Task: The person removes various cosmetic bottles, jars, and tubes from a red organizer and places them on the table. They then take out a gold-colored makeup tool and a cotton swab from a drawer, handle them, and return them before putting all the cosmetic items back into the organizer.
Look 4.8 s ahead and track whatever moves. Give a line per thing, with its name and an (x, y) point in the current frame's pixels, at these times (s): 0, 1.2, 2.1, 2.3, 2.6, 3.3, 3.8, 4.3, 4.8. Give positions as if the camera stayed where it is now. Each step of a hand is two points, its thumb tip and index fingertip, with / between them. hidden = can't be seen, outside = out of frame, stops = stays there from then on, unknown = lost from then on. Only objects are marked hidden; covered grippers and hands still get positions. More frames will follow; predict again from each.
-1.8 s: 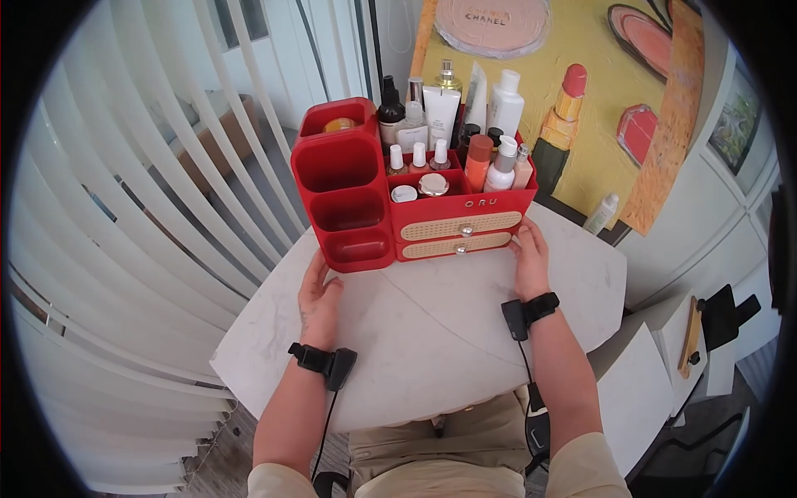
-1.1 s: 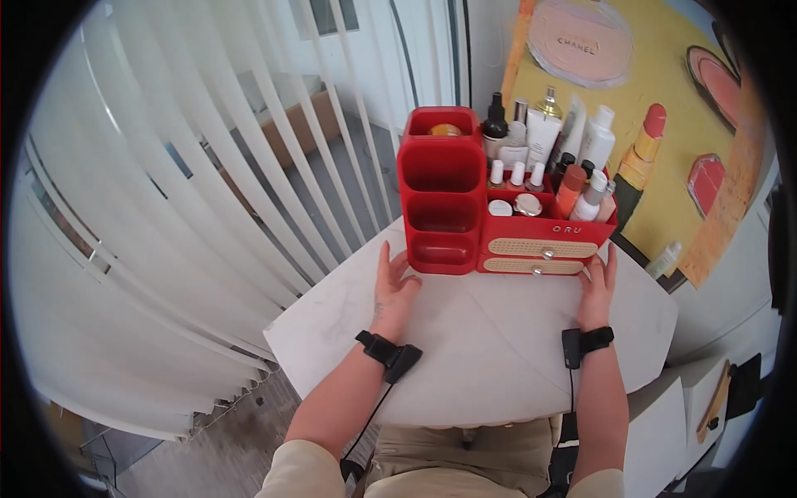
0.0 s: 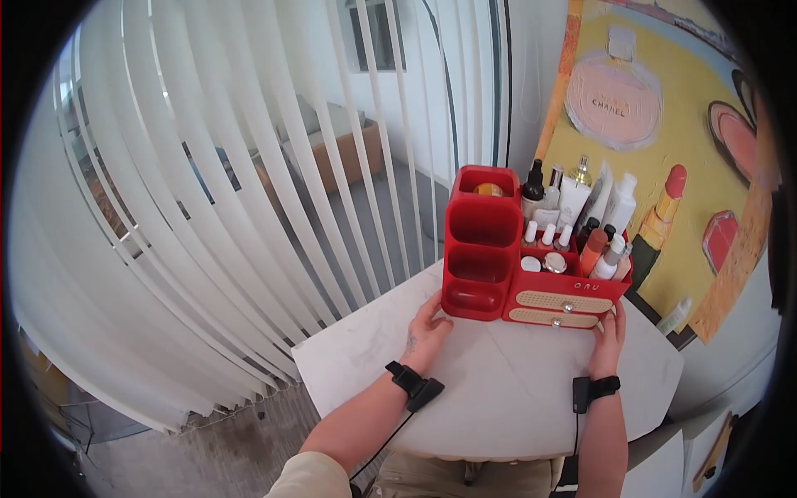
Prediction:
right hand: (613, 313)/(615, 299) (612, 314)/(613, 300) (610, 315)/(606, 304) (609, 315)/(604, 305) (608, 315)/(605, 304) (607, 315)/(605, 303) (607, 314)/(604, 303) (622, 317)/(636, 302) (611, 249)/(618, 216)

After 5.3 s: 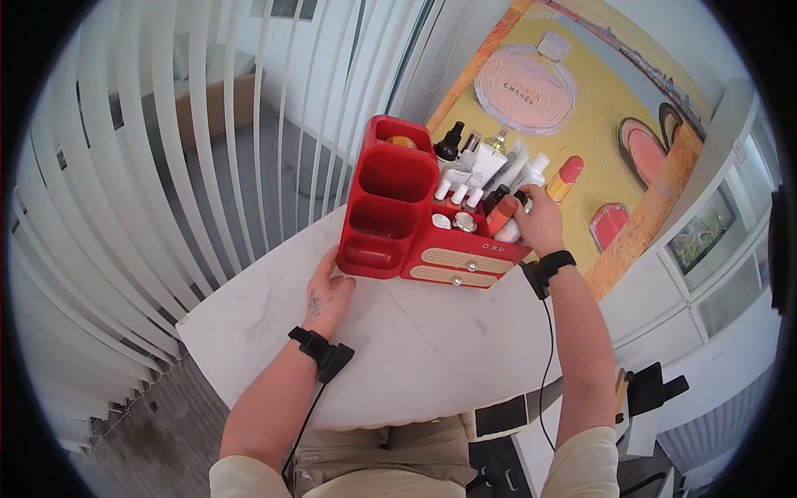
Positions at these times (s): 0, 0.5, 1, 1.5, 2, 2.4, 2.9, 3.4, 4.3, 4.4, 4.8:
amber bottle with black cap: (519, 198) (526, 194) (549, 221) (419, 314) (416, 304) (419, 310) (422, 297) (413, 296) stops
white pump bottle: (511, 228) (513, 228) (553, 254) (428, 334) (417, 330) (436, 319) (438, 313) (423, 318) stops
peach foundation bottle: hidden hidden (555, 276) (447, 344) (437, 355) (438, 346) (439, 336) stops
large white lotion bottle: (530, 176) (530, 176) (530, 176) (530, 176) (530, 176) (530, 176) (530, 176) (528, 181) (488, 358) (470, 372) (442, 379)
left hand: (348, 280)/(337, 246) (349, 279)/(338, 246) (348, 279)/(337, 248) (349, 279)/(340, 247) (422, 356)/(441, 317) (441, 377)/(466, 348) (437, 368)/(458, 338) (428, 380)/(442, 355) (420, 360)/(439, 347) (420, 357)/(438, 346) (422, 345)/(437, 331)
right hand: (516, 201)/(523, 192) (517, 192)/(530, 192) (566, 210)/(564, 208) (437, 296)/(434, 297) (449, 303)/(444, 296) (457, 303)/(451, 296) (540, 249)/(538, 247) (525, 176)/(535, 185) (530, 349)/(518, 346) (507, 365)/(493, 365) (485, 394)/(475, 399)

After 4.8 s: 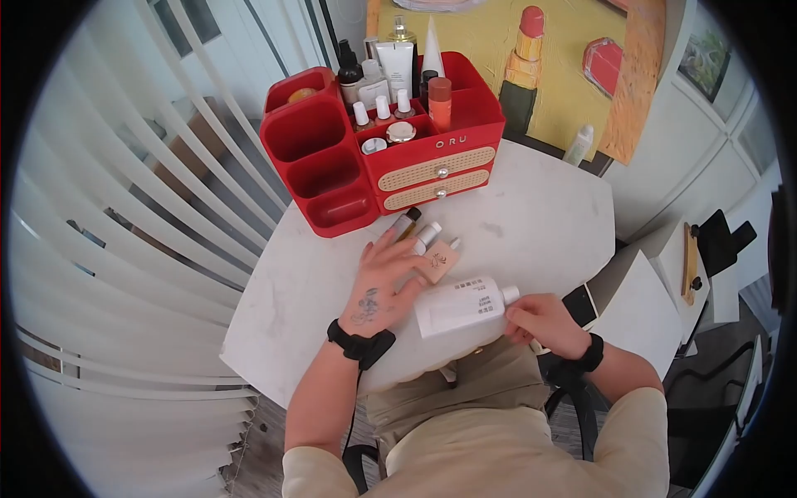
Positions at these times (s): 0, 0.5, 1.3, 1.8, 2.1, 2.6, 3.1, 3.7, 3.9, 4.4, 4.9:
large white tube with printed text: (432, 50) (432, 50) (432, 50) (432, 50) (432, 50) (429, 55) outside (503, 236) stops
left hand: (414, 282)/(424, 262) (374, 258)/(368, 234) (403, 258)/(393, 225) (360, 263)/(358, 247) (356, 262)/(355, 247) (355, 261)/(356, 247) (355, 261)/(360, 247) (360, 257)/(362, 246) (361, 256)/(363, 246) (360, 258)/(365, 246) (377, 179)/(377, 146)
right hand: (511, 313)/(506, 319) (496, 323)/(496, 277) (481, 328)/(466, 283) (521, 222)/(515, 201) (499, 81)/(501, 75) (417, 37)/(447, 50) outside (509, 198)/(506, 207) (518, 184)/(512, 185) (528, 173)/(521, 172) (530, 174)/(522, 172)

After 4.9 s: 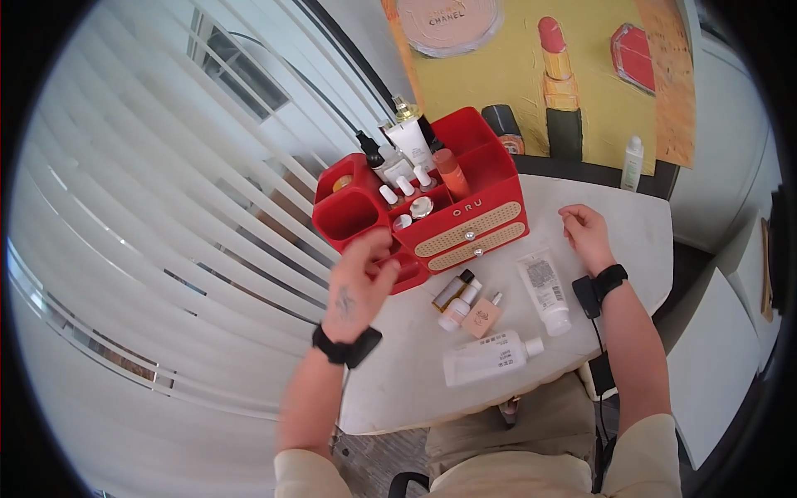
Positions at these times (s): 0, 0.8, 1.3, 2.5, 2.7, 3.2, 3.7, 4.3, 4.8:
white tube with gold cap: (410, 143) (413, 139) (399, 121) (402, 350) stops
orange bottle: (451, 173) (451, 173) (451, 173) (451, 173) (451, 173) (465, 183) (452, 212) (395, 340) (396, 345)
dark brown bottle with black cap: (441, 155) (441, 155) (441, 155) (441, 155) (442, 157) (447, 165) (454, 177) (404, 330) (388, 333)
left hand: (390, 261)/(387, 233) (402, 134)/(395, 119) (361, 102)/(355, 105) (395, 255)/(389, 235) (435, 191)/(420, 159) (464, 156)/(447, 157) (433, 189)/(422, 178) (406, 315)/(404, 313) (409, 320)/(400, 298)
right hand: (565, 217)/(559, 216) (562, 216)/(557, 216) (562, 216)/(556, 216) (562, 218)/(556, 217) (563, 218)/(556, 217) (563, 220)/(557, 217) (564, 216)/(557, 215) (569, 217)/(562, 214) (438, 214)/(447, 194)

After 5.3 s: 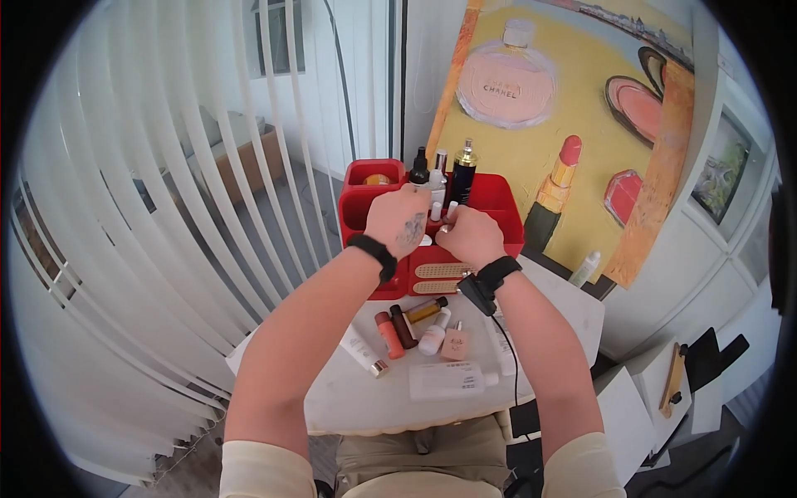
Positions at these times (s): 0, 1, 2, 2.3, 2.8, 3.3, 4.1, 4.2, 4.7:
coral nail polish with white cap: (436, 213) (436, 213) (442, 216) (413, 300) (395, 375) (399, 364) stops
clear nail polish with white cap: (452, 212) (452, 212) (467, 315) (463, 310) (457, 303) stops
jar with shiny silver lid: (446, 232) (479, 321) stops
small white-lidded jar: (425, 240) (425, 240) (425, 240) (425, 240) (425, 240) (425, 240) (430, 224) (431, 222) (435, 211)
left hand: (421, 215)/(425, 201) (412, 320)/(411, 318) (437, 212)/(434, 211) (400, 302)/(398, 298) (398, 323)/(398, 317) (380, 325)/(383, 318) (376, 365)/(377, 354) (375, 366)/(376, 354) (350, 371)/(348, 361)
right hand: (444, 233)/(454, 226) (464, 225)/(471, 212) (469, 321)/(469, 312) (459, 336)/(458, 326) (447, 349)/(447, 330) (398, 413)/(397, 390) (421, 236)/(437, 226) (424, 238)/(437, 229) (438, 223)/(439, 213)

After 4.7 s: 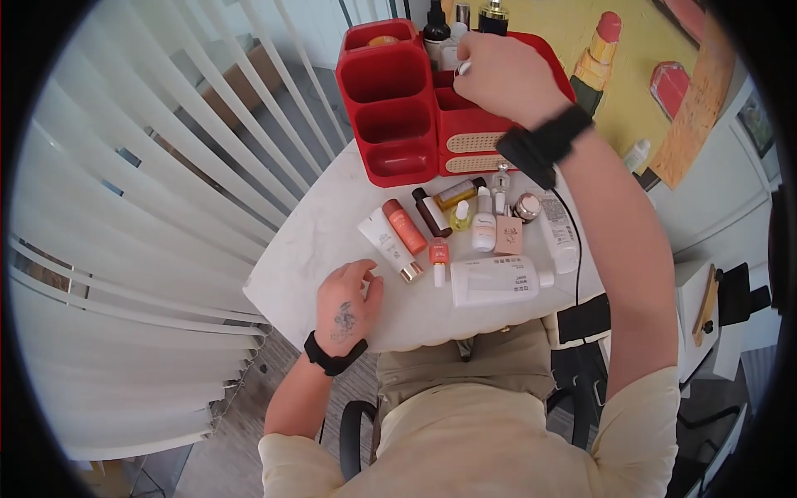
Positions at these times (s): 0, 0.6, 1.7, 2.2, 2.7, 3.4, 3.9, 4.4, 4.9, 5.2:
small white-lidded jar: (464, 67) (534, 246) stops
dark spray bottle with cream label: (436, 34) (436, 34) (435, 25) (428, 19) (450, 95) (414, 206) (419, 216) (426, 208) stops
square glass bottle with white label: (453, 52) (453, 52) (457, 55) (452, 54) (437, 106) (451, 233) (443, 243) (441, 240) stops
red drawer with woven front: (491, 142) (491, 142) (491, 142) (491, 142) (491, 142) (491, 142) (491, 142) (491, 142) (506, 141) (508, 154)
left hand: (378, 281)/(374, 268) (382, 274)/(378, 258) (472, 39)/(456, 20) (469, 32)/(452, 31) (416, 57)/(423, 65) (435, 211)/(431, 212) (419, 237)/(407, 229) (405, 235)/(388, 208) (325, 214)/(328, 206) (329, 216)/(332, 209)
right hand: (472, 80)/(471, 69) (544, 246)/(538, 237) (594, 175)/(585, 166) (588, 181)/(581, 168) (587, 176)/(580, 167) (536, 265)/(535, 219) (470, 306)/(463, 254) (474, 303)/(471, 257) (508, 143)/(508, 161) (509, 156)/(509, 170)

